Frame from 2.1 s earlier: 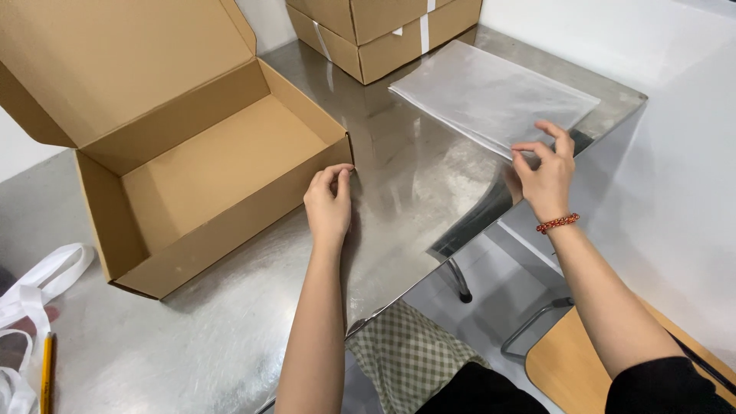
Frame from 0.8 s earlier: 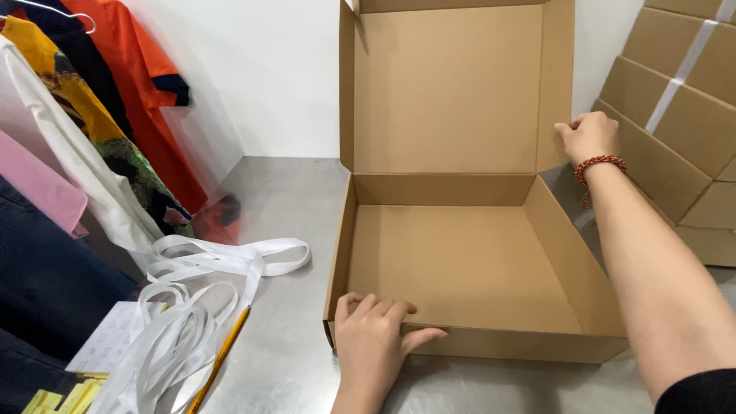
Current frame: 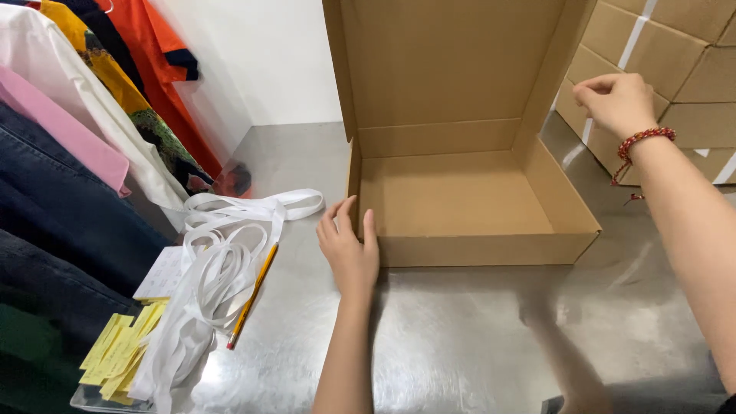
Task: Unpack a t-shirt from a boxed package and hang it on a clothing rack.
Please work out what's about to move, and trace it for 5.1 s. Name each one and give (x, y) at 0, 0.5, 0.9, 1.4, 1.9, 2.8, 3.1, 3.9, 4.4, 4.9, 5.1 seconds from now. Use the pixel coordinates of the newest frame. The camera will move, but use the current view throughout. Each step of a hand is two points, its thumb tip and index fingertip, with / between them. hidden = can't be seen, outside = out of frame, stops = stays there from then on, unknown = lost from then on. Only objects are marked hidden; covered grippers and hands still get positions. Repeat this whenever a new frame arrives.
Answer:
brown cardboard mailer box: (460, 178) (460, 166) (463, 171) (455, 170) (476, 183) (480, 159) (498, 123) (476, 125) (478, 129) (476, 130) (477, 139)
left hand: (370, 215)/(354, 199) (350, 165)/(333, 141) (359, 127)/(329, 89) (307, 108)/(318, 102) (305, 175)/(330, 164) (316, 185)/(344, 162) (352, 118)/(342, 91) (362, 58)/(353, 34) (362, 65)/(355, 32) (354, 63)/(354, 49) (355, 70)/(350, 44)
right hand: (582, 94)/(577, 99) (569, 93)/(587, 73) (579, 104)/(594, 72) (590, 114)/(595, 92) (627, 214)/(630, 163) (620, 199)/(630, 159) (698, 99)/(706, 68) (650, 38)/(617, 32) (651, 44)/(612, 51) (656, 42)/(619, 57) (656, 48)/(621, 63)

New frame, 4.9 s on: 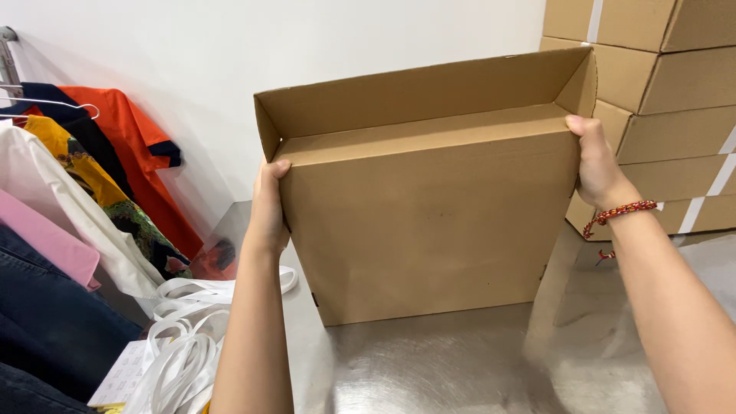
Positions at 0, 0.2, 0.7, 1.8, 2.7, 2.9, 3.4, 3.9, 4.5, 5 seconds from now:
brown cardboard mailer box: (428, 209) (428, 219) (420, 230) outside (361, 286) (303, 227) (250, 206) (247, 223) stops
left hand: (280, 164)/(292, 148) (282, 170)/(285, 145) (270, 172)/(277, 157) (228, 351)/(289, 318) (240, 311)/(261, 294) (223, 275)/(245, 260) (311, 305)/(309, 278) (302, 298)/(304, 279) (306, 295)/(310, 276) (317, 294)/(323, 277)
right hand: (579, 117)/(553, 131) (578, 123)/(552, 138) (577, 129)/(547, 115) (635, 361)/(555, 335) (555, 273)/(538, 291) (483, 216)/(469, 244) (350, 196)/(360, 223) (333, 216)/(346, 238) (332, 224)/(347, 243) (393, 274)/(384, 257)

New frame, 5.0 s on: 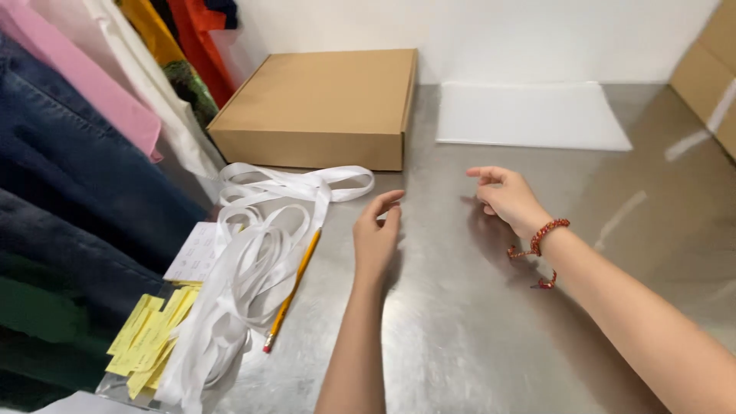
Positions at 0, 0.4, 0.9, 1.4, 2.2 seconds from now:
left hand: (397, 214)/(404, 194) (384, 208)/(390, 196) (386, 224)/(393, 213) (394, 232)/(392, 214) outside
right hand: (480, 199)/(469, 176) (690, 257)/(668, 209) (719, 271)/(716, 237) (631, 275)/(633, 245) outside

